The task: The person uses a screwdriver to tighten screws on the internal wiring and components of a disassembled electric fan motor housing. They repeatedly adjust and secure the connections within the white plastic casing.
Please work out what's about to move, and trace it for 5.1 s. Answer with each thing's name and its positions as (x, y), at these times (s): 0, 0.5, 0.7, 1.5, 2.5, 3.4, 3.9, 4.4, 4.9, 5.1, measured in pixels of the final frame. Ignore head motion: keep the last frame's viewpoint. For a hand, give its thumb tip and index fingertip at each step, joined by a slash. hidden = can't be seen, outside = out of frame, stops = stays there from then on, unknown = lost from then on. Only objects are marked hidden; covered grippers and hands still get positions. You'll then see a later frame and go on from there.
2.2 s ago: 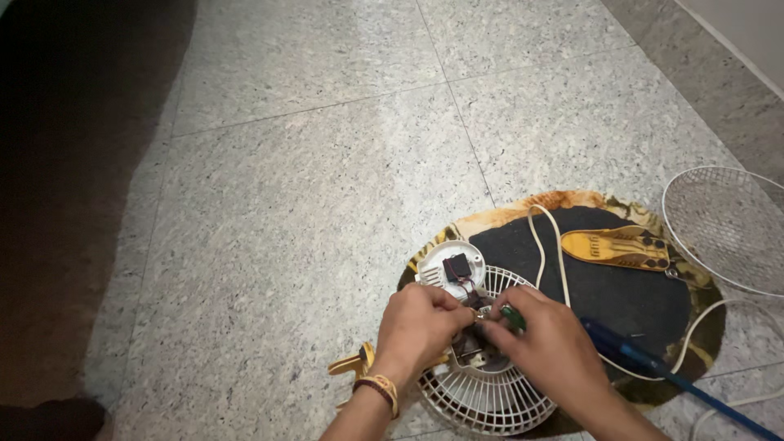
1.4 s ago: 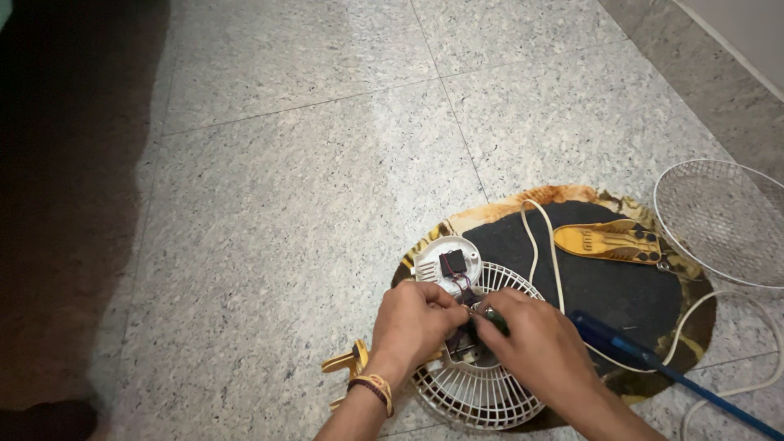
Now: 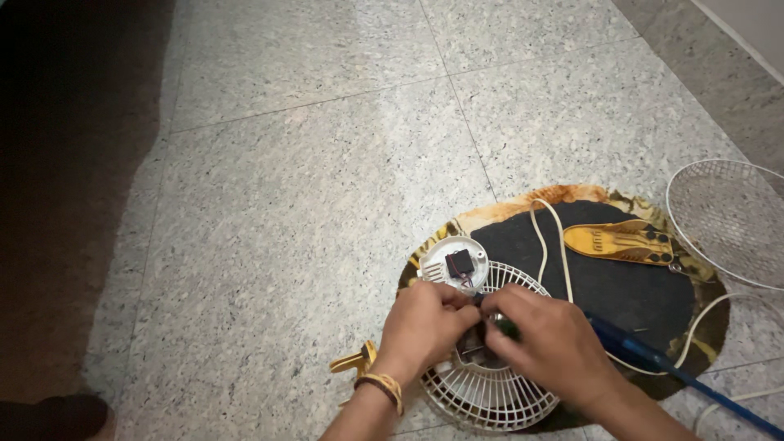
green screwdriver: (505, 325) (519, 310) (513, 309) (509, 309) (502, 331) (510, 325) (502, 308) (516, 313) (510, 299) (553, 274)
right hand: (488, 330)/(489, 309) (497, 321)/(495, 314) (495, 318)/(491, 310) (491, 316)/(492, 308) (508, 336)/(493, 307) (491, 324)/(509, 327) (488, 319)/(495, 306) (500, 325)/(504, 317) (491, 314)/(490, 298) (516, 277)/(514, 269)

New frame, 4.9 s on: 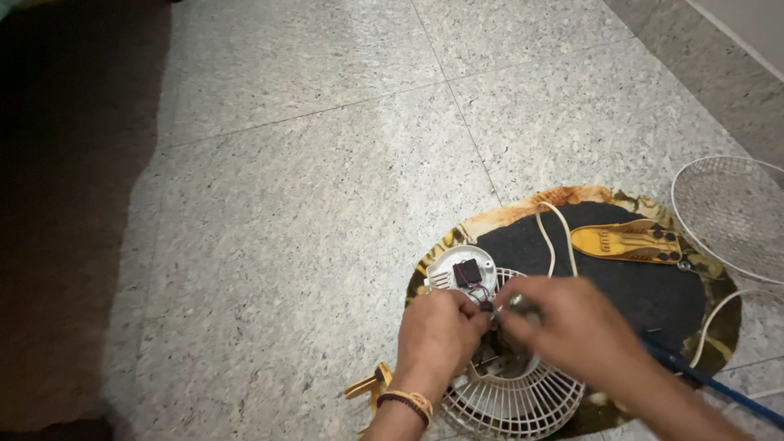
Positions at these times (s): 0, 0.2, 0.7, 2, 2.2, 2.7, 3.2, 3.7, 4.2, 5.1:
green screwdriver: (521, 303) (564, 276) (659, 252) (738, 247) (688, 267) (520, 292) (547, 258) (535, 256) (543, 266) (541, 271)
white plastic motor cover with black capacitor: (461, 271) (461, 271) (461, 271) (461, 271) (458, 271) (450, 271) (468, 274) (473, 274) (471, 269) (476, 264)
left hand: (486, 318)/(477, 317) (477, 305)/(465, 307) (606, 262)/(597, 254) (587, 269)/(582, 264) (535, 264)/(530, 260) (476, 334)/(442, 277) (470, 295)/(438, 276) (468, 268)/(460, 257) (477, 276)/(453, 273) (484, 274)/(467, 270)
right hand: (503, 318)/(501, 302) (527, 280)/(524, 272) (622, 265)/(622, 260) (721, 247)/(698, 267) (694, 239)/(667, 259) (530, 278)/(523, 288) (555, 244)/(540, 253) (549, 257)/(537, 245) (542, 274)/(538, 261) (530, 272)/(535, 261)

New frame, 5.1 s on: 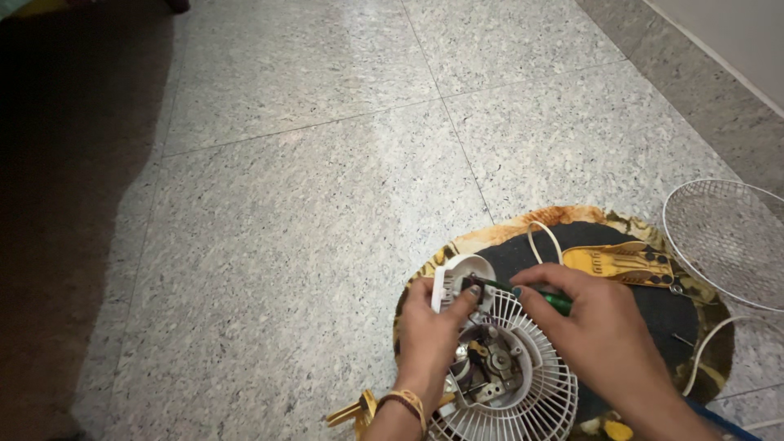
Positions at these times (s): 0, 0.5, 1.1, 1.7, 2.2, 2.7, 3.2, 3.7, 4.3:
green screwdriver: (529, 294) (576, 274) (539, 323) (563, 330) (554, 333) (536, 333) (531, 327) (525, 319) (553, 330)
white plastic motor cover with black capacitor: (464, 284) (475, 288) (479, 291) (483, 306) stops
fan body with motor, white grille and yellow stand: (495, 369) (495, 369) (480, 380) (477, 390) stops
left hand: (472, 295)/(456, 290) (468, 302)/(457, 284) (471, 292)/(455, 277) (491, 321)/(474, 315) (492, 323)/(478, 308) (492, 326)/(477, 312) (491, 324)/(475, 311) (486, 318)/(477, 301) (491, 316)/(483, 302)
right hand: (518, 294)/(524, 284) (573, 287)/(567, 259) (544, 337)/(546, 317) (550, 323)/(558, 315) (539, 327)/(548, 323) (536, 332)/(545, 333) (534, 331)/(539, 335) (527, 331)/(537, 326) (540, 334)/(554, 328)

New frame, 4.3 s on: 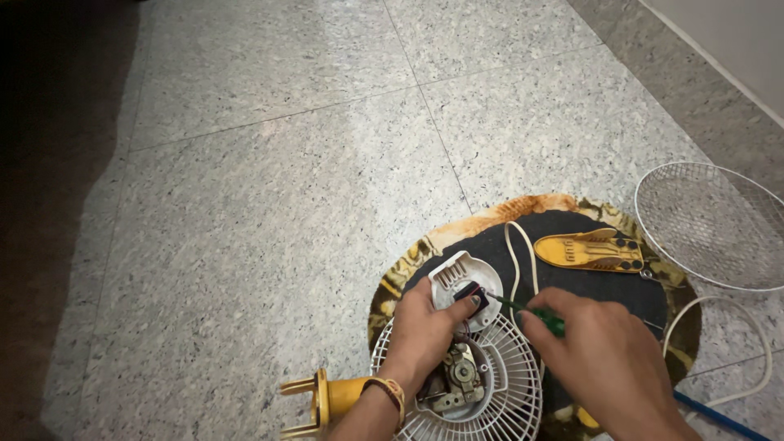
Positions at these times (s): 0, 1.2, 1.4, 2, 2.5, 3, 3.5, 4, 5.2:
green screwdriver: (534, 314) (524, 312) (523, 312) (514, 307) (506, 305) (499, 298) stops
right hand: (520, 318)/(535, 311) (512, 314)/(528, 307) (518, 316)/(528, 311) (516, 308)/(528, 315) (503, 316)/(522, 318) (505, 322)/(523, 315) (521, 308)/(521, 302) (513, 310)/(517, 305) (523, 303)/(518, 291)

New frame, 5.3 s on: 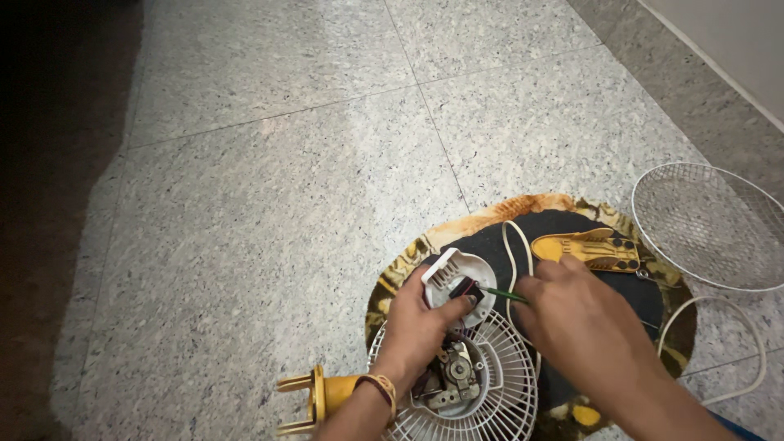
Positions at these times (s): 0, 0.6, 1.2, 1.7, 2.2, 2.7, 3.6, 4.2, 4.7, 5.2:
green screwdriver: (507, 295) (528, 309) (522, 308) (508, 302) (510, 296) (508, 294) (503, 293) (527, 297) (524, 297) (511, 295)
right hand: (518, 309)/(521, 295) (519, 321)/(521, 297) (520, 322)/(521, 308) (511, 314)/(527, 321) (506, 313)/(520, 295) (508, 303)/(515, 294) (508, 315)/(517, 294) (525, 308)/(529, 290) (512, 299)/(523, 286) (513, 314)/(511, 288)

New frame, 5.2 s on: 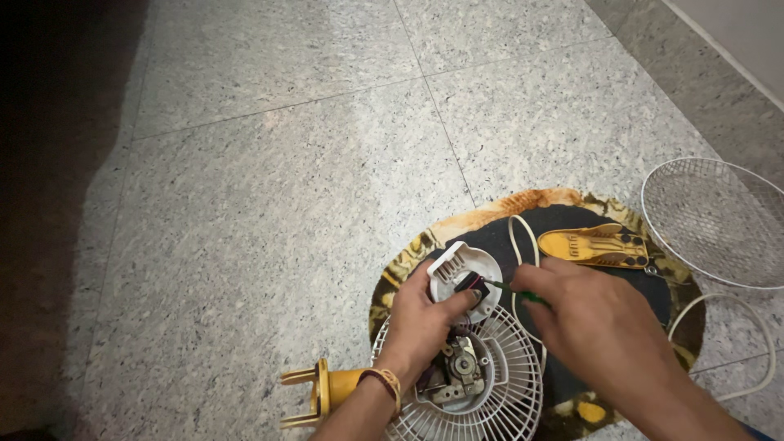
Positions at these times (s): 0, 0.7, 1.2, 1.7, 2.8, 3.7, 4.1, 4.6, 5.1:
green screwdriver: (517, 292) (501, 288) (505, 285) (502, 281) (489, 278) (508, 278) (534, 310) (519, 325) (520, 318)
left hand: (473, 296)/(465, 267) (477, 299)/(468, 275) (477, 301)/(468, 279) (475, 299)/(465, 272) (466, 295)/(470, 285) (468, 282)/(466, 276) (450, 280)/(446, 305) (473, 292)/(466, 289) (460, 297)/(459, 289)
right hand: (519, 311)/(518, 285) (509, 300)/(525, 295) (517, 302)/(540, 280) (519, 291)/(523, 277) (543, 298)/(517, 277) (534, 289)/(554, 272) (526, 314)/(525, 305) (509, 325)/(510, 309) (516, 321)/(510, 304)

